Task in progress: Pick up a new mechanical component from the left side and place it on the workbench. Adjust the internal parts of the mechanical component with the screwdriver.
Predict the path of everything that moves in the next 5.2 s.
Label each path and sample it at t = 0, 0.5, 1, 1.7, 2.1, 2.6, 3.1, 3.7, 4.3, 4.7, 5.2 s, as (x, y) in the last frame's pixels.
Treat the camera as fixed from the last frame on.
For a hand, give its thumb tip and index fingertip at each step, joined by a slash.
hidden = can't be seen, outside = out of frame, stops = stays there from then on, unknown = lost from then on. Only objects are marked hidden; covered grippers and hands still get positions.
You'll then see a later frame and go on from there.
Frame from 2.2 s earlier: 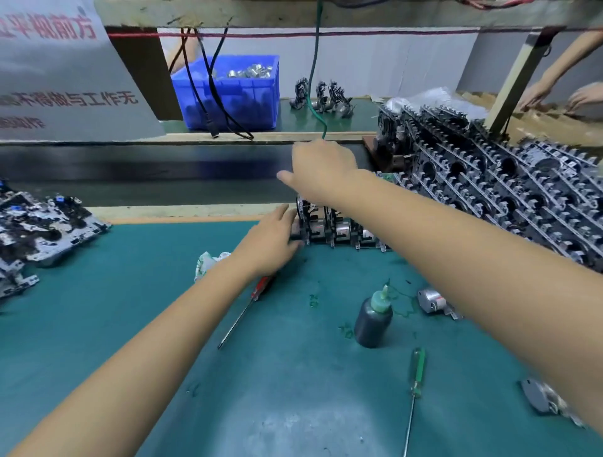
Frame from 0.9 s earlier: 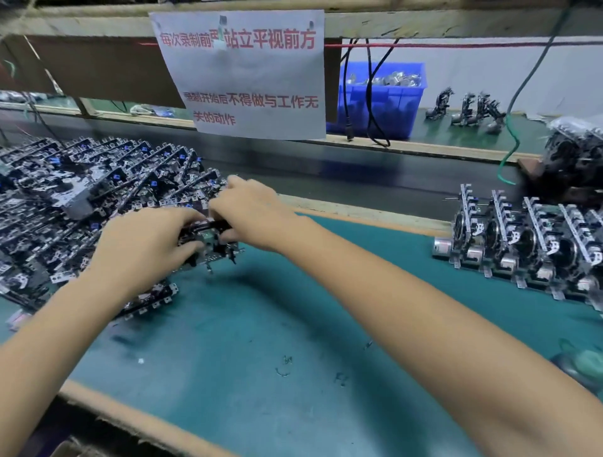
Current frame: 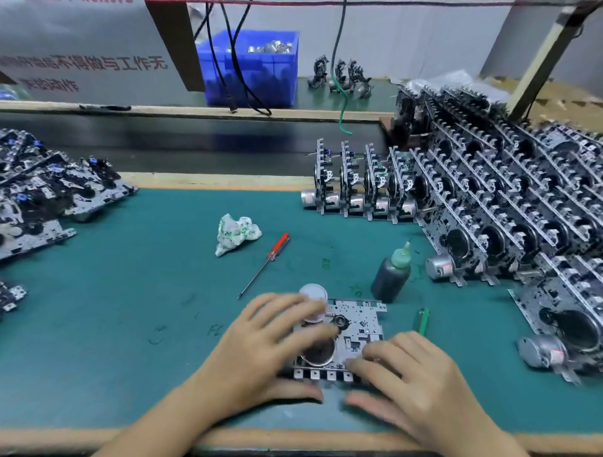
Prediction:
metal cassette mechanism with motor: (337, 339) (340, 341) (342, 343) (343, 342) (342, 341) (340, 345) (343, 331) (320, 328) stops
green-handled screwdriver: (422, 323) (422, 323) (422, 323) (422, 323) (422, 323) (422, 323) (422, 323) (407, 375) (415, 380) (421, 384) (423, 385)
left hand: (332, 391)/(332, 319) (326, 409)/(326, 280) (331, 409)/(330, 281) (331, 406)/(331, 284) (331, 400)/(332, 285) (332, 393)/(311, 271) (292, 272)/(368, 298) (292, 284)/(350, 305) (289, 289)/(346, 312) stops
right hand: (344, 376)/(352, 356) (391, 322)/(378, 326) (389, 319)/(379, 332) (398, 311)/(391, 314) (356, 371)/(364, 285) (345, 388)/(331, 285) (379, 388)/(317, 357) (400, 390)/(394, 379) (352, 330)/(369, 373) (345, 342)/(369, 380) (341, 333)/(390, 384)

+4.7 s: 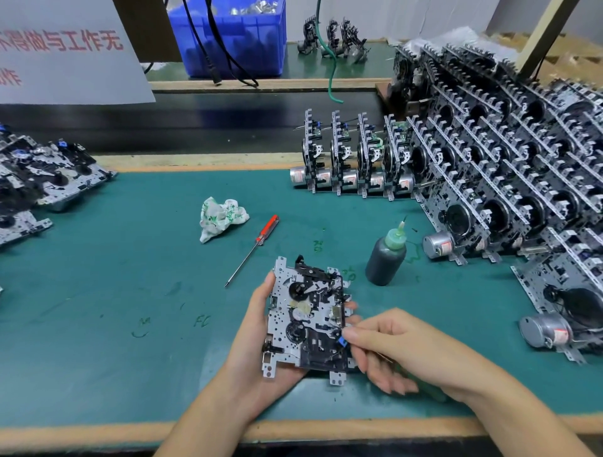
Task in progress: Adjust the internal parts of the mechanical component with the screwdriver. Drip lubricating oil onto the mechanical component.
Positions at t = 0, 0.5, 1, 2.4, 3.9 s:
metal cassette mechanism with motor: (307, 318) (312, 319) (314, 321) (297, 310) (300, 316)
green-handled screwdriver: (415, 377) (416, 380) (434, 384) (358, 294) (368, 318)
dark oil bottle with green nozzle: (386, 256) (386, 256) (386, 256) (386, 256) (402, 268)
left hand: (280, 275)/(340, 295) (277, 276)/(337, 293) (282, 277)/(339, 293) (239, 266)/(333, 279) (274, 280)/(329, 286)
right hand: (336, 330)/(360, 369) (331, 321)/(382, 375) (333, 325)/(396, 370) (367, 299)/(357, 311) (400, 248)/(388, 267)

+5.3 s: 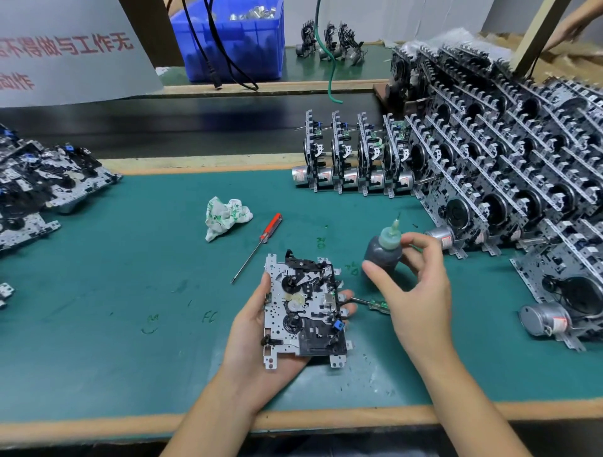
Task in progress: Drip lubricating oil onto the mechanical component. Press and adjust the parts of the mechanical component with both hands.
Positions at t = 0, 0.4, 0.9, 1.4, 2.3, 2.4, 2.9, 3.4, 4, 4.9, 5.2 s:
metal cassette mechanism with motor: (305, 309) (300, 298) (300, 301) (316, 324) (336, 329) (337, 328) (337, 324) (340, 322) (337, 325) stops
dark oil bottle with green nozzle: (383, 253) (374, 258) stops
left hand: (279, 275)/(332, 282) (243, 266)/(325, 283) (241, 264)/(326, 282) (287, 272)/(353, 300) (349, 396)/(286, 363) (338, 384)/(280, 376) (336, 370)/(274, 376) (336, 395)/(277, 366) (329, 382)/(266, 372) (324, 394)/(274, 377) (321, 352)/(263, 372)
right hand: (358, 265)/(392, 248) (354, 271)/(381, 243) (362, 267)/(388, 248) (401, 317)/(401, 287) (356, 367)/(393, 344) (359, 366)/(392, 344) (358, 365)/(398, 352) (363, 354)/(402, 350) (359, 363)/(402, 361) (362, 362)/(406, 361) (360, 379)/(404, 361)

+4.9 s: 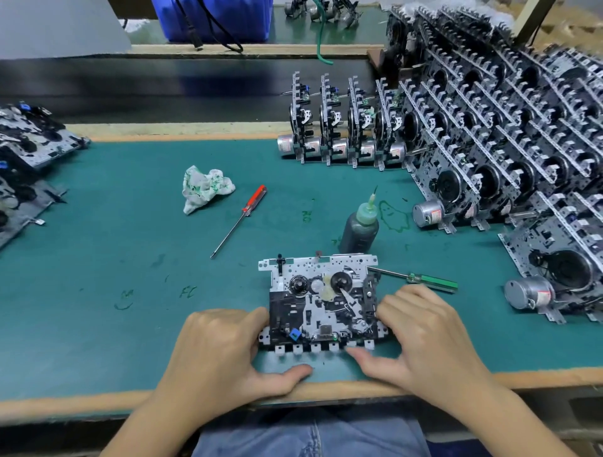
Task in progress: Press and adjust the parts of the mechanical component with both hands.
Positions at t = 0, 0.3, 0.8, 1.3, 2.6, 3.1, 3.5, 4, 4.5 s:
left hand: (306, 368)/(254, 353) (303, 327)/(243, 348) (313, 343)/(245, 350) (321, 363)/(247, 360) (340, 300)/(340, 279) (337, 294)/(337, 270) (336, 289)/(335, 268) (337, 291)/(338, 280) (338, 291)/(338, 283)
right hand: (345, 337)/(390, 335) (343, 353)/(388, 335) (336, 352)/(386, 335) (340, 348)/(392, 335) (321, 325)/(322, 283) (320, 324)/(332, 292) (322, 328)/(328, 288) (354, 316)/(352, 289) (342, 335)/(338, 267)

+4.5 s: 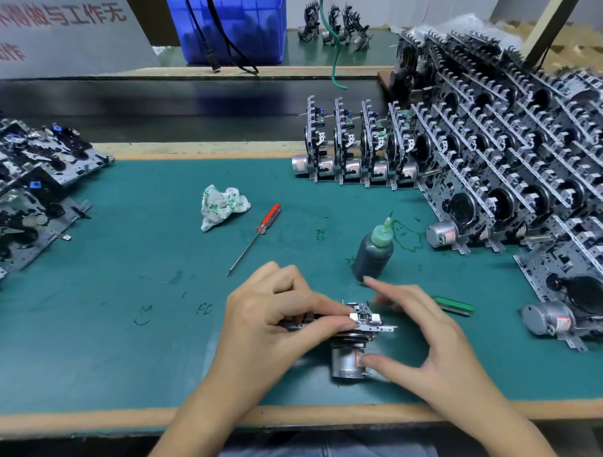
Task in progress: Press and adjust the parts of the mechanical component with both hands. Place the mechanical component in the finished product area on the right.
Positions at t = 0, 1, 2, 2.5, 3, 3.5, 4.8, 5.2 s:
metal cassette mechanism with motor: (342, 327) (343, 328) (347, 326) (348, 329) (348, 326) (339, 327) (421, 176) (426, 216)
left hand: (356, 315)/(356, 307) (355, 316)/(355, 298) (356, 315)/(354, 291) (353, 317)/(352, 296) (358, 315)/(354, 293) (351, 326)/(354, 293) (411, 125)/(414, 125) (423, 164)/(428, 163)
right hand: (358, 358)/(353, 288) (345, 361)/(333, 299) (341, 351)/(335, 312) (337, 356)/(341, 311) (364, 337)/(372, 328) (361, 312)/(378, 302) (414, 133)/(454, 159) (428, 169)/(452, 195)

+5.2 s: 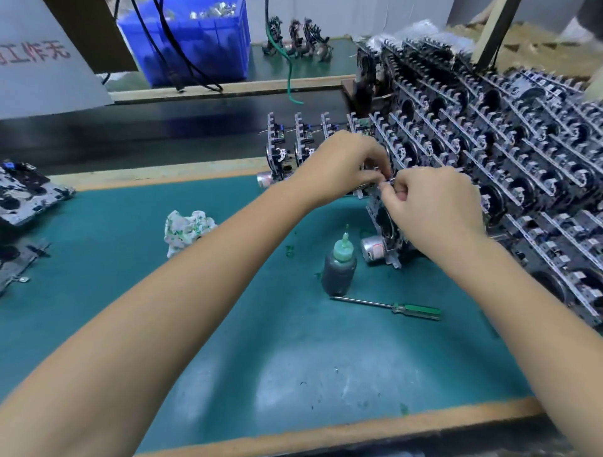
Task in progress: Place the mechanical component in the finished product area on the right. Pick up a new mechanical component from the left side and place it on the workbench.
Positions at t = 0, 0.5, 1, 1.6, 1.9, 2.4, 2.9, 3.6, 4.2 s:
metal cassette mechanism with motor: hidden hidden hidden (7, 275) (130, 273) (275, 344) (281, 342) (290, 343) (290, 345)
left hand: (381, 174)/(386, 172) (323, 176)/(338, 173) (37, 240)/(44, 226) (9, 270)/outside (120, 295)/(120, 262) (278, 421)/(271, 296) (280, 412)/(260, 282) (281, 413)/(268, 279) (287, 406)/(268, 281)
right hand: (385, 178)/(409, 203) (319, 156)/(348, 159) (33, 215)/(34, 205) (0, 222)/outside (174, 260)/(159, 248) (294, 383)/(302, 350) (334, 328)/(328, 309) (351, 296)/(365, 280) (299, 413)/(282, 286)

